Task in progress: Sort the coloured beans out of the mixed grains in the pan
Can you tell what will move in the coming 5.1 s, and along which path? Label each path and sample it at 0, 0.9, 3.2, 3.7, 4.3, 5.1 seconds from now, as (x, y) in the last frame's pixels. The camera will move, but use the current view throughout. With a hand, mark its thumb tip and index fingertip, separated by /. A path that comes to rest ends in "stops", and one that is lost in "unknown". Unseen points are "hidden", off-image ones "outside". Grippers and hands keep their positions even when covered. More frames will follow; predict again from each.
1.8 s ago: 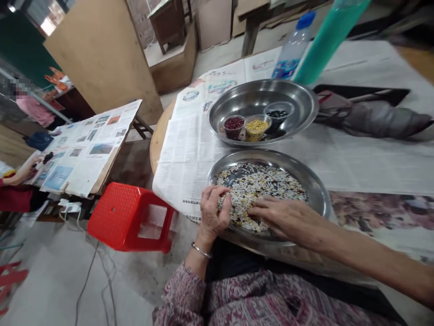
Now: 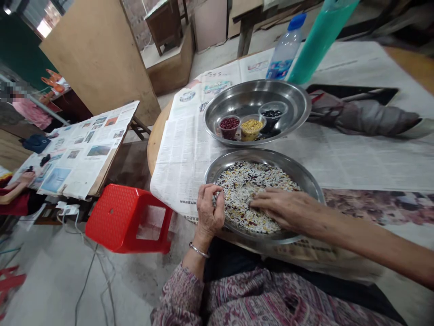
left hand: (220, 193)/(224, 192) (221, 194)/(224, 193) (221, 195)/(227, 197) (217, 193)/(226, 196) (218, 192)/(226, 194) (261, 212)/(271, 204)
right hand: (258, 202)/(246, 205) (261, 185)/(259, 176) (268, 207)/(270, 212) (258, 210)/(251, 214) (238, 213)/(237, 214) (286, 200)/(281, 200)

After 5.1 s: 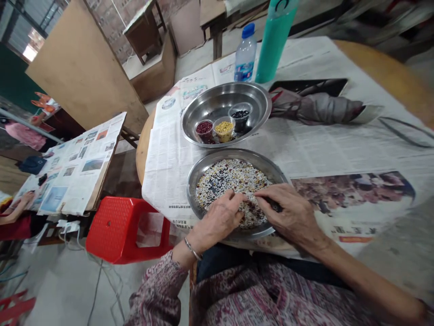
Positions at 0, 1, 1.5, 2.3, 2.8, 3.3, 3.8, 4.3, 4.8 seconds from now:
left hand: (240, 210)/(248, 201) (254, 213)/(260, 211) (239, 187)/(230, 171) (260, 208)/(268, 207) (224, 183)/(223, 178) (245, 192)/(251, 191) (244, 196)/(241, 177) (232, 173)/(238, 171) (240, 204)/(241, 193)
right hand: (259, 197)/(254, 197) (267, 194)/(260, 197) (267, 194)/(258, 194) (272, 193)/(259, 191) (271, 193)/(259, 185) (269, 193)/(259, 187) (269, 193)/(258, 187) (272, 193)/(263, 181) (270, 194)/(262, 183)

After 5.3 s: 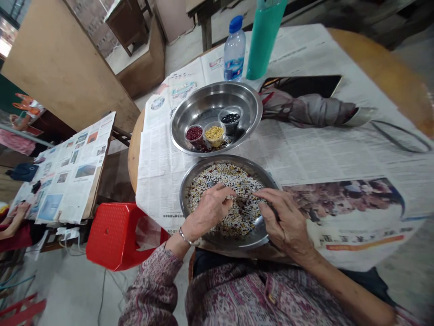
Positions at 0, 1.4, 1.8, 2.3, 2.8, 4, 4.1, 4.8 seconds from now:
left hand: (229, 198)/(236, 198) (232, 225)/(240, 222) (232, 202)/(233, 189) (242, 190)/(248, 190) (244, 227)/(249, 225) (225, 219)/(228, 217) (224, 209)/(227, 203) (235, 188)/(243, 184)

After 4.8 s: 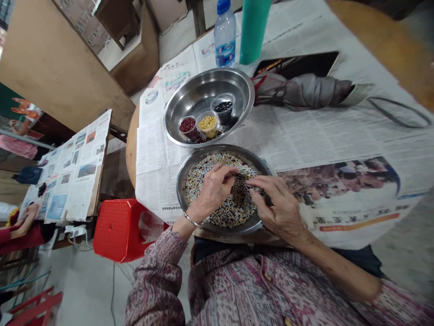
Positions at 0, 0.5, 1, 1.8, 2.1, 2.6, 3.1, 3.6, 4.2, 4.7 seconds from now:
mixed grains and beans: (222, 190) (223, 189) (222, 186) (225, 191) (224, 188) (225, 190) (226, 181) (222, 191) stops
left hand: (230, 178)/(237, 173) (234, 177)/(241, 177) (231, 218)/(235, 220) (230, 170)/(234, 163) (229, 194)/(233, 196) (201, 189)/(201, 177) (212, 194)/(216, 190) (254, 192)/(245, 164) (219, 211)/(222, 208) (226, 190)/(234, 185)
right hand: (252, 191)/(245, 183) (252, 192)/(245, 184) (252, 192)/(245, 184) (252, 192)/(246, 185) (255, 191)/(246, 185) (240, 195)/(230, 187) (213, 221)/(197, 215) (260, 196)/(260, 177) (264, 196)/(261, 178) (264, 196)/(263, 177)

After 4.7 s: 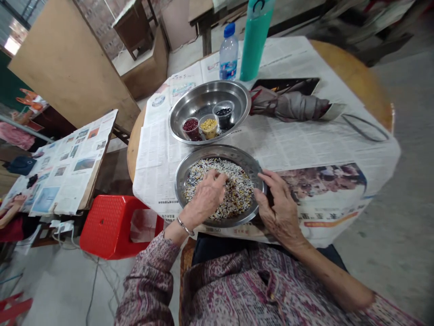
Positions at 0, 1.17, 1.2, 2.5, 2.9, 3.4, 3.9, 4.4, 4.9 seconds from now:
left hand: (222, 186)/(228, 182) (221, 196)/(222, 181) (222, 195)/(222, 176) (230, 168)/(235, 164) (227, 213)/(230, 213) (215, 187)/(219, 187) (227, 181)/(232, 182) (229, 199)/(241, 191) (202, 181)/(208, 184)

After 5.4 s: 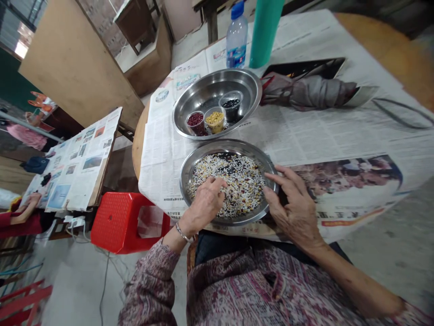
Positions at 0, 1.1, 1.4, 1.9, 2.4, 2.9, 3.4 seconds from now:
left hand: (220, 191)/(228, 187) (238, 203)/(246, 204) (221, 175)/(223, 170) (240, 187)/(252, 189) (228, 210)/(229, 215) (256, 190)/(254, 163) (215, 189)/(223, 192)

